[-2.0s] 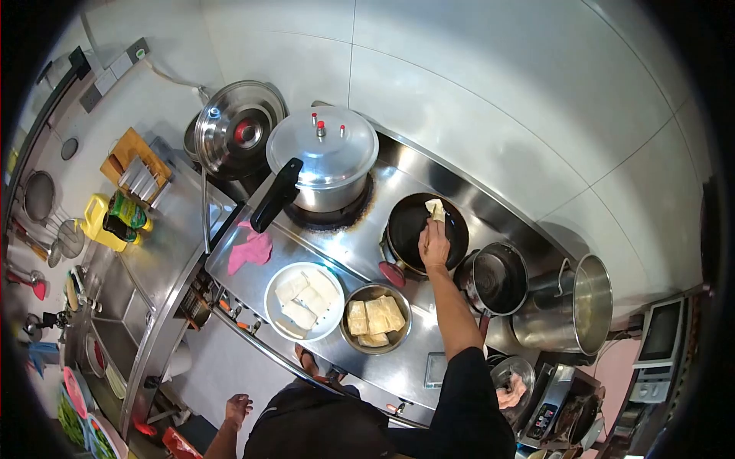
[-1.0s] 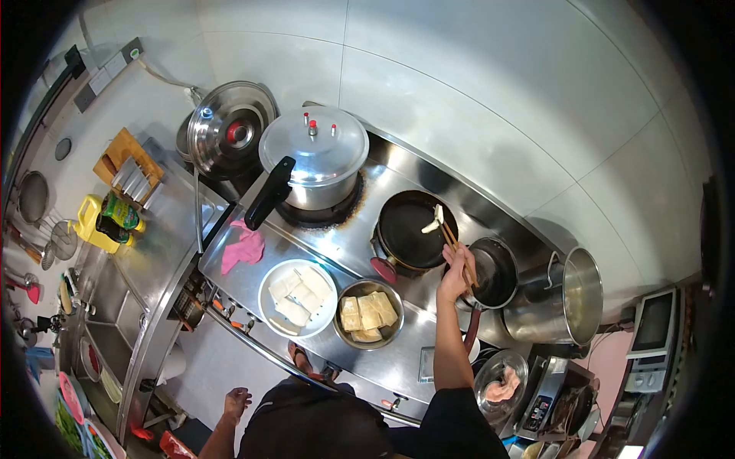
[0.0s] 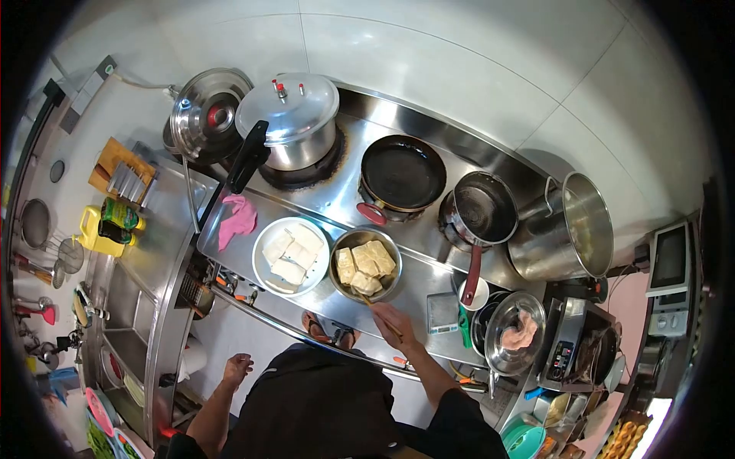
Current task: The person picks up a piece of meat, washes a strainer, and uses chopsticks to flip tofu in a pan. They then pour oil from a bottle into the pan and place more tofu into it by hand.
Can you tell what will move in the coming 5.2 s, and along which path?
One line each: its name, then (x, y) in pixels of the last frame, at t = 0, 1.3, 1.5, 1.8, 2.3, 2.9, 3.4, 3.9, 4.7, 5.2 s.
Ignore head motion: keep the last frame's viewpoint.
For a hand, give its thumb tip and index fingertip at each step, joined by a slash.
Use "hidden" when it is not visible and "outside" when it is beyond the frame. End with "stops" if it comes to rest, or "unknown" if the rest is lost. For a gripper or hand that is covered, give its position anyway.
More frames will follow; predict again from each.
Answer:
wooden chopsticks: (377, 311) (403, 264) (399, 269) (400, 265) (403, 273) (430, 285) (364, 266) hidden hidden hidden
left hand: (249, 359)/(251, 358) (254, 367)/(257, 367) (255, 367)/(257, 368) (254, 367)/(257, 367) (257, 367)/(258, 368) (259, 346)/(261, 344) (249, 366)/(251, 365) (229, 367)/(230, 364) (189, 440)/(191, 439) (239, 449)/(243, 447)
right hand: (378, 315)/(375, 307) (404, 257)/(401, 261) (398, 262)/(394, 266) (399, 259)/(396, 262) (408, 267)/(404, 269) (439, 283)/(430, 279) (360, 293)/(359, 280) (349, 295)/(347, 282) (129, 383)/(130, 383) (128, 395)/(134, 398)

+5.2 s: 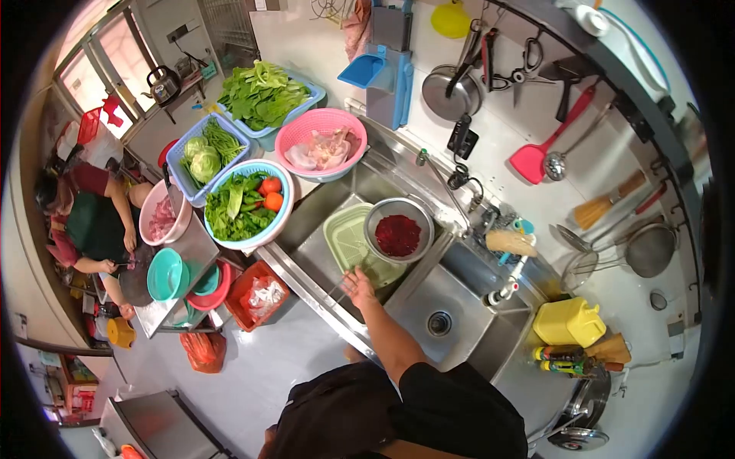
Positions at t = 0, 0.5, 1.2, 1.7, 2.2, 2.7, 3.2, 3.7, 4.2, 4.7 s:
long-handled wire mesh strainer: (399, 231) (403, 224) (443, 279) outside hidden hidden hidden hidden hidden hidden
pile of dark red meat slices: (397, 235) (400, 228) (436, 284) outside hidden hidden hidden hidden hidden hidden
left hand: (278, 421)/(279, 421) (265, 353)/(268, 350) (290, 326)/(296, 326) (310, 379)/(314, 381) (314, 435)/(313, 433) outside outside outside outside outside
right hand: (357, 267)/(350, 269) (386, 277)/(381, 285) (400, 364)/(387, 369) outside unknown

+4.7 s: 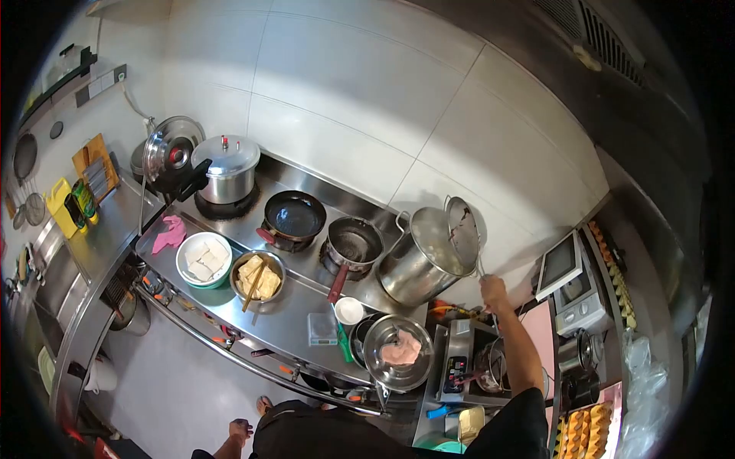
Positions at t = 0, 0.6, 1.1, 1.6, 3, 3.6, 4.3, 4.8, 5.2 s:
long-handled wire mesh strainer: (463, 231) (461, 230) (456, 230) (446, 234) (478, 235) (246, 137) (39, 267) (54, 295) (52, 305)
left hand: (247, 422)/(250, 422) (251, 420)/(253, 421) (250, 417)/(253, 418) (248, 415)/(250, 416) (239, 432)/(240, 430) (162, 427)/(165, 426) (82, 397)/(85, 396) (30, 284)/(30, 281) (26, 272)/(26, 266)
right hand: (481, 280)/(484, 286) (486, 279)/(487, 281) (483, 283)/(483, 272) (475, 288)/(478, 274) (480, 271)/(473, 260) (261, 212)/(260, 191) (54, 279)/(57, 284) (66, 291)/(68, 289) (64, 291)/(63, 288)

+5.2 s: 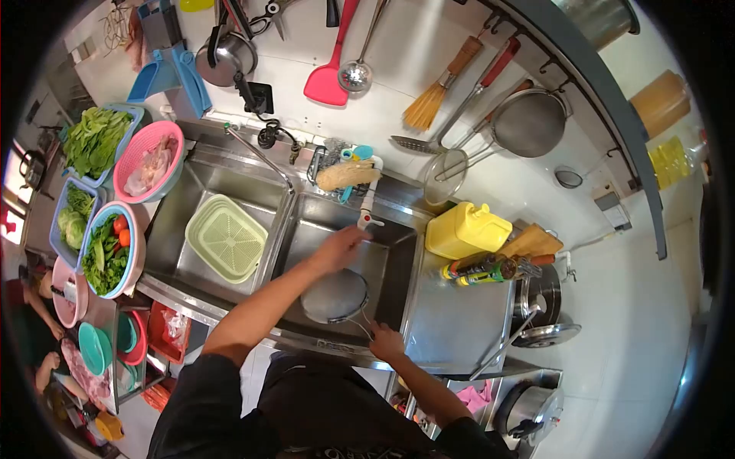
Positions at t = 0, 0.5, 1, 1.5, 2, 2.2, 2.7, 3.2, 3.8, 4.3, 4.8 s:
long-handled wire mesh strainer: (334, 296) (326, 277) (324, 286) (359, 272) (335, 276) (342, 257) (331, 272) (335, 289) (322, 269) (323, 271) (338, 286)
left hand: (354, 247)/(363, 238) (240, 341)/(241, 331) (257, 358)/(257, 344) (258, 370)/(257, 357) (252, 370)/(250, 356) (257, 369)/(256, 356) (254, 365)/(253, 351) (256, 361)/(255, 347) (248, 367)/(247, 355) (248, 368)/(248, 358) (253, 359)/(252, 347)
right hand: (375, 342)/(375, 324) (378, 308)/(374, 293) (375, 298)/(369, 290) (398, 317)/(397, 300) (377, 313)/(376, 299) (370, 305)/(371, 295) (369, 310)/(370, 308) (376, 323)/(377, 321) (361, 312)/(360, 293) (366, 311)/(361, 293) (381, 331)/(375, 317)

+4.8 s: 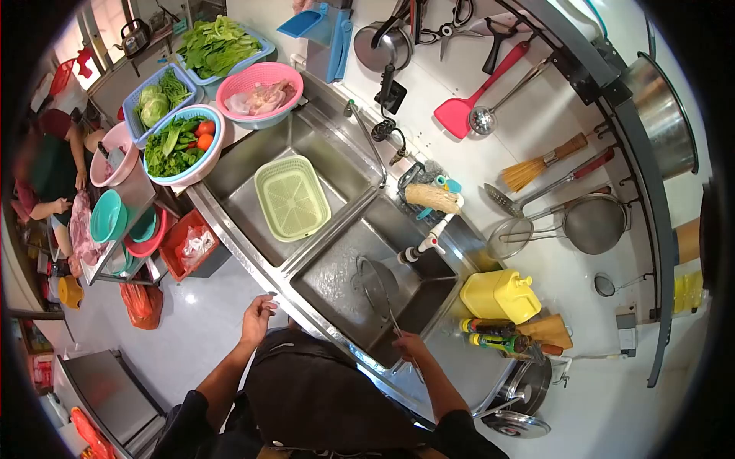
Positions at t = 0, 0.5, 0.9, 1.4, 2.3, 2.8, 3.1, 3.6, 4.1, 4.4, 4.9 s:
long-handled wire mesh strainer: (377, 287) (375, 280) (375, 289) (386, 281) (378, 270) (372, 280) (375, 277) (375, 268) (373, 280) (390, 287) (386, 282)
left hand: (266, 310)/(272, 299) (297, 302)/(303, 292) (364, 299)/(367, 287) (366, 304)/(374, 291) (375, 289)/(381, 272) (362, 290)/(376, 278) (368, 286)/(379, 276) (369, 277)/(373, 272) (355, 272)/(354, 270) (351, 256)/(353, 255) (361, 252)/(364, 249)
right hand: (394, 344)/(393, 330) (398, 339)/(392, 328) (398, 351)/(388, 340) (394, 338)/(385, 328) (388, 332)/(378, 322) (386, 339)/(374, 330) (384, 337)/(375, 327) (384, 329)/(375, 318) (378, 340)/(379, 327) (388, 352)/(398, 335) (394, 351)/(400, 333)

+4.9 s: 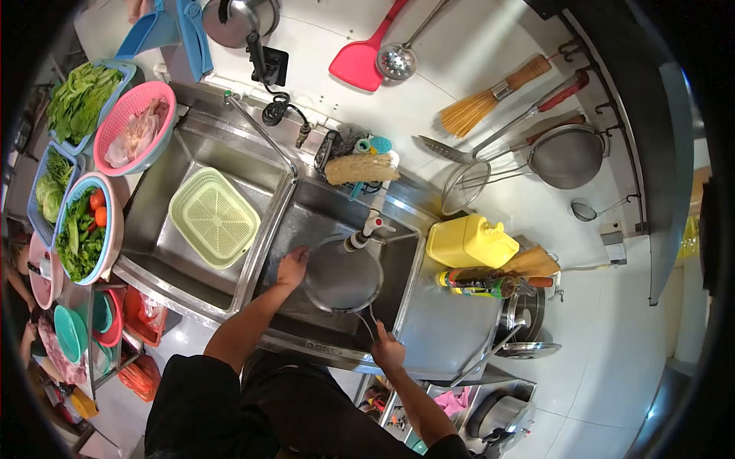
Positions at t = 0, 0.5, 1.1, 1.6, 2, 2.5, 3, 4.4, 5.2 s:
long-handled wire mesh strainer: (342, 274) (313, 271) (320, 278) (325, 272) (372, 298) (393, 296) (466, 263) (585, 214) (578, 197)
left hand: (304, 254)/(306, 248) (304, 262)/(303, 250) (285, 281)/(283, 270) (294, 268)/(293, 262) (366, 234)/(356, 226) (398, 233)/(371, 211) (370, 236)/(373, 216) stops
right hand: (380, 342)/(378, 323) (367, 316)/(365, 296) (356, 335)/(349, 328) (354, 330)/(352, 328) (389, 380)/(380, 365) (381, 381)/(379, 367) (422, 382)/(442, 359) (521, 239)/(534, 250) (393, 352)/(395, 345)

